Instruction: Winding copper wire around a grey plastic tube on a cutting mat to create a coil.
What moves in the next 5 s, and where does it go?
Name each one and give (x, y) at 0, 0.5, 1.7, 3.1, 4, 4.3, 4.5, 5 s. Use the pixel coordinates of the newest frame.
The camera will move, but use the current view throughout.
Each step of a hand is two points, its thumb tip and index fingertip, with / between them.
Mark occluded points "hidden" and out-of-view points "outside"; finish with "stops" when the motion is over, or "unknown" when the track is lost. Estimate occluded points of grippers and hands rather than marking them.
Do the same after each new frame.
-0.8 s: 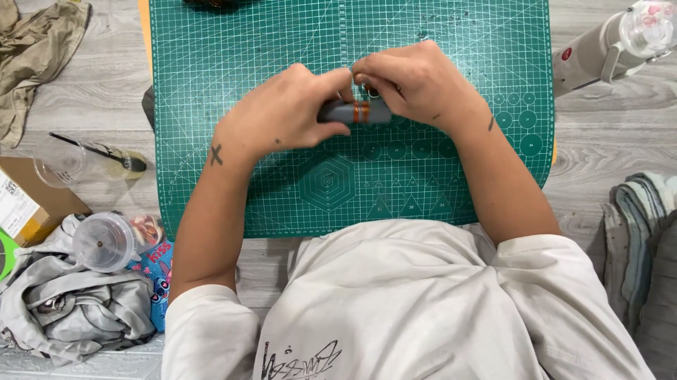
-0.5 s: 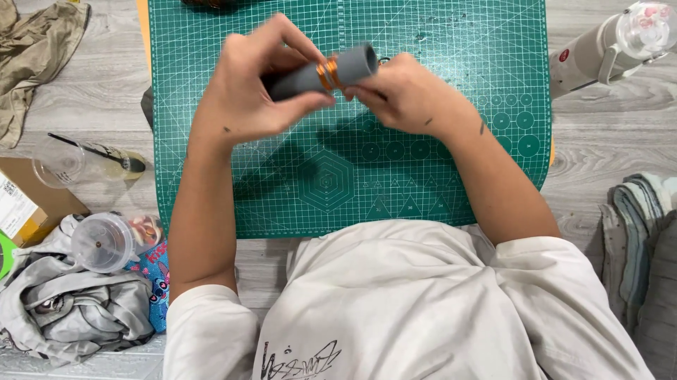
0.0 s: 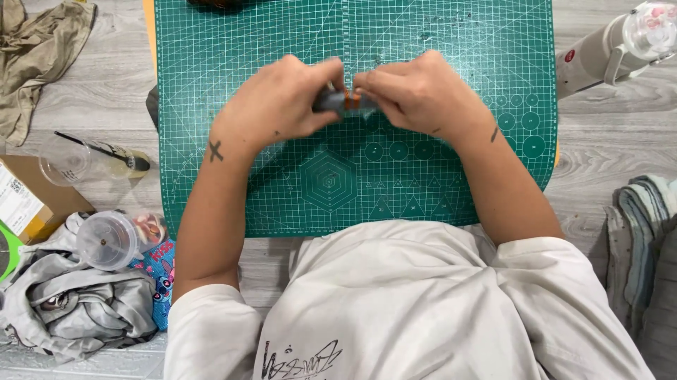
grey plastic tube wound with copper wire: (336, 101) (327, 66) (319, 48) (339, 90) (354, 125) (333, 98) (308, 75) (301, 60)
left hand: (334, 115)/(332, 91) (349, 93)/(325, 51) (338, 71)/(313, 42) (348, 99)/(361, 57) (368, 126)/(355, 119) (361, 103)/(349, 81) (350, 80)/(330, 60) (330, 61)/(324, 56)
right hand: (366, 87)/(356, 88) (357, 101)/(347, 94) (357, 99)/(377, 105) (369, 85)/(366, 91) (380, 59)/(374, 66) (381, 57)/(375, 63) stops

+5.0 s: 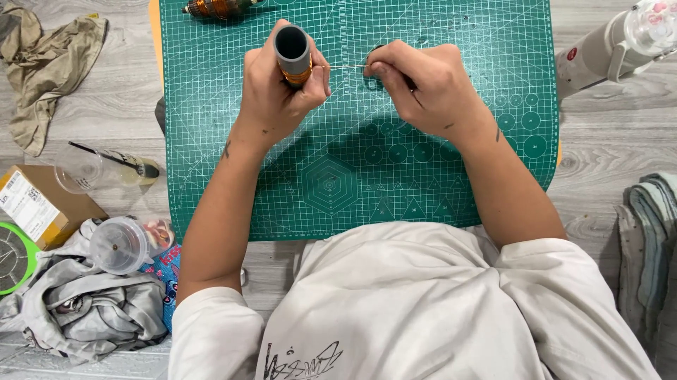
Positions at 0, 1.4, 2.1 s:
grey plastic tube wound with copper wire: (295, 68) (313, 83) (312, 85)
left hand: (323, 68)/(317, 63) (342, 86)/(335, 84) (346, 93)/(332, 88)
right hand: (378, 63)/(371, 70) (359, 87)/(362, 88) (363, 89)/(363, 92)

